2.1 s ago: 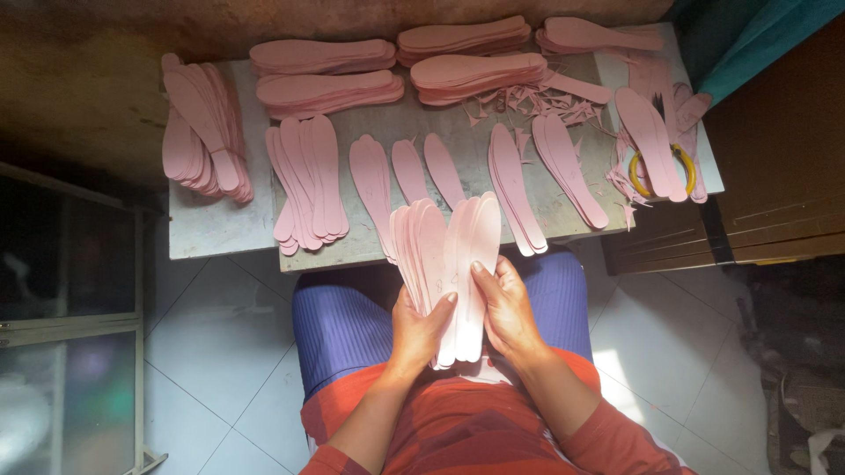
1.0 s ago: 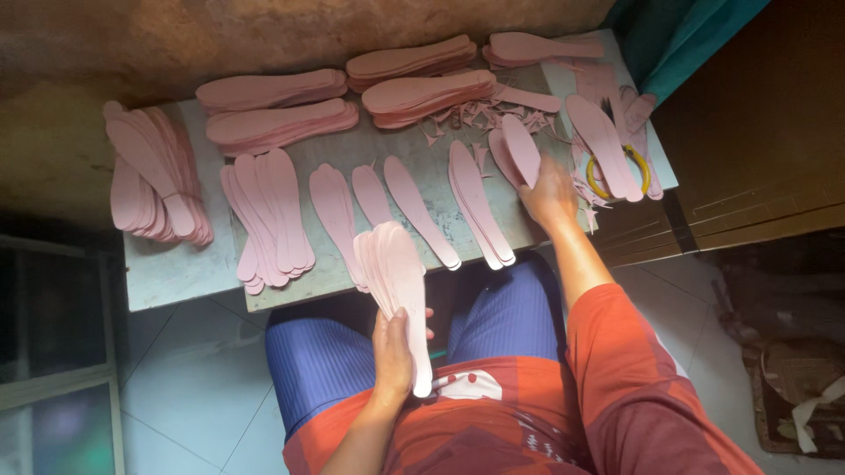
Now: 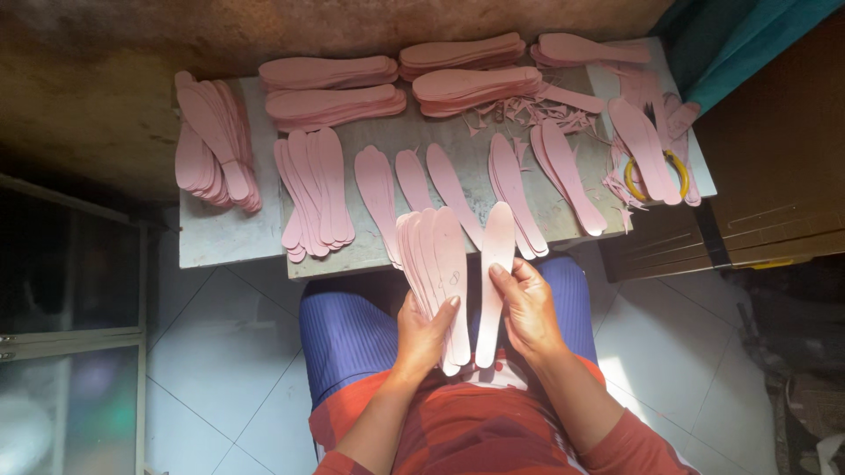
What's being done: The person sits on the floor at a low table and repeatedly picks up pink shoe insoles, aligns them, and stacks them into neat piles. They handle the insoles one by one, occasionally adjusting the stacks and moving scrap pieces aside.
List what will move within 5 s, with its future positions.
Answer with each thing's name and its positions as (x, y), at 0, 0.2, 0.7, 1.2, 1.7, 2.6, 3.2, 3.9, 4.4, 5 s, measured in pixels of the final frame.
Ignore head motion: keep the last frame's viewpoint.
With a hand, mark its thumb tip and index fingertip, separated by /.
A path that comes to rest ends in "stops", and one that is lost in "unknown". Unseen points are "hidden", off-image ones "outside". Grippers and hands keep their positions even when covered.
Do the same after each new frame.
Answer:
bunch of pink insoles: (436, 270) (449, 273) (436, 277) (432, 274) (409, 279) (438, 290) (438, 279) (423, 277) stops
small stack of pink insoles: (495, 274) (486, 278) (481, 286) (483, 287) (476, 288) (476, 296) (505, 175) (517, 189) stops
left hand: (455, 299)/(443, 283) (470, 310)/(454, 288) (459, 310)/(447, 289) (447, 304)/(437, 286) (444, 303)/(424, 289) (461, 310)/(456, 307) (451, 305)/(454, 295) (439, 296)/(439, 283) (434, 295)/(443, 286) (443, 299)/(441, 288)
right hand: (494, 267)/(493, 259) (476, 280)/(478, 265) (474, 281)/(472, 270) (478, 286)/(473, 275) (480, 285)/(476, 279) (484, 282)/(474, 273) (501, 206)/(515, 168) (468, 279)/(466, 273) (473, 281)/(469, 281) (469, 284)/(462, 283)

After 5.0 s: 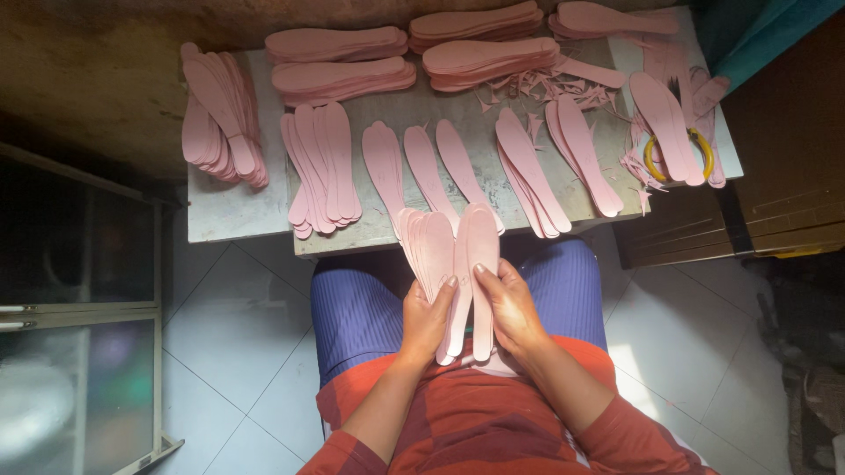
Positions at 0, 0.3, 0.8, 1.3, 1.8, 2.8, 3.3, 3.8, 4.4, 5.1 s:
small stack of pink insoles: (478, 270) (485, 268) (471, 273) (480, 276) (467, 171) (483, 176) stops
small stack of pink insoles: hidden hidden hidden hidden hidden (480, 275) (473, 282) (471, 278) (460, 280) (464, 281)
left hand: (452, 282)/(450, 271) (447, 280)/(450, 271) (453, 281)/(457, 273) (464, 288)/(465, 279) (436, 279)/(443, 268) (444, 277)/(450, 269) (439, 274)/(433, 265) (441, 275)/(442, 270) stops
right hand: (478, 267)/(472, 266) (491, 262)/(482, 260) (478, 269)/(467, 265) (476, 267)/(470, 266) (460, 178)/(483, 138) (480, 247)/(479, 236) (481, 255)/(476, 251) (482, 255)/(483, 246) (475, 258)/(466, 252) (478, 259)/(474, 242)

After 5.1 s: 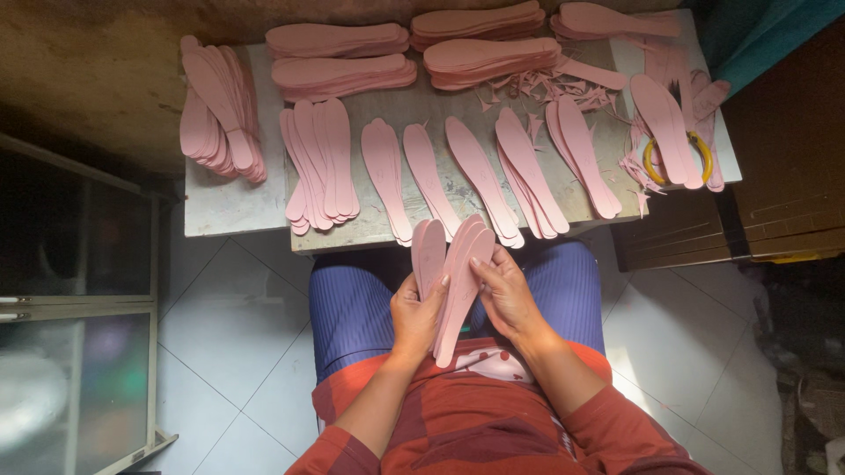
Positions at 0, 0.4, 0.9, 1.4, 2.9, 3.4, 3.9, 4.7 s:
bunch of pink insoles: (428, 264) (423, 267) (387, 261) (412, 263) (414, 271) (475, 256) (497, 262) (664, 149)
small stack of pink insoles: (462, 281) (467, 283) (429, 262) (439, 235) (433, 168) stops
left hand: (445, 279)/(441, 274) (436, 275)/(440, 263) (417, 265)/(425, 281) (434, 271)/(436, 260) (416, 271)/(422, 270) (470, 262)/(476, 267) (490, 263)/(493, 260) (450, 385)/(443, 380)
right hand: (476, 259)/(473, 243) (482, 258)/(478, 244) (437, 306)/(447, 251) (450, 302)/(442, 259) (439, 247)/(444, 218) (497, 296)/(491, 291) (509, 305)/(506, 299) (661, 188)/(665, 174)

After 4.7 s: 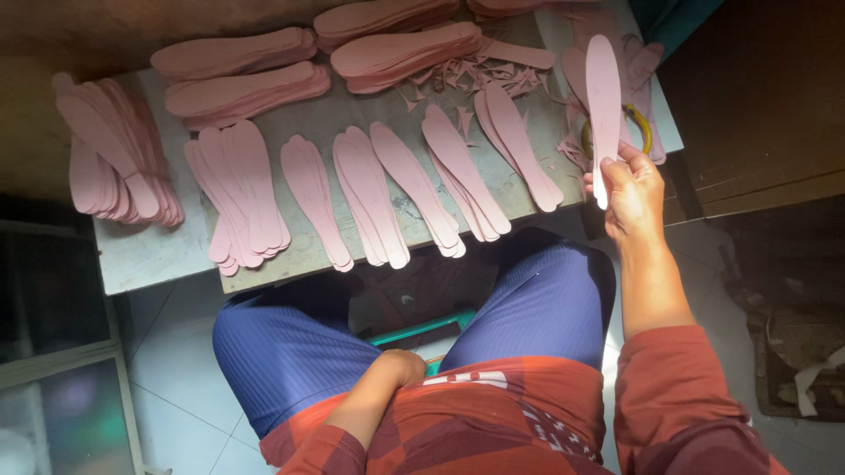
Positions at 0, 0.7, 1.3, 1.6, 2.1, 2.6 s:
bunch of pink insoles: (605, 119) (579, 145) (409, 214) (393, 183) (395, 188) (389, 182)
left hand: (425, 384)/(419, 379) (434, 379)/(436, 370) (403, 223)/(396, 209) (393, 181)/(388, 186) (396, 188)/(371, 159) (390, 179)/(365, 152)
right hand: (606, 160)/(609, 144) (578, 198)/(579, 182) (438, 250)/(436, 236) (411, 234)/(413, 203) (436, 257)/(430, 247) (398, 281)/(403, 282)

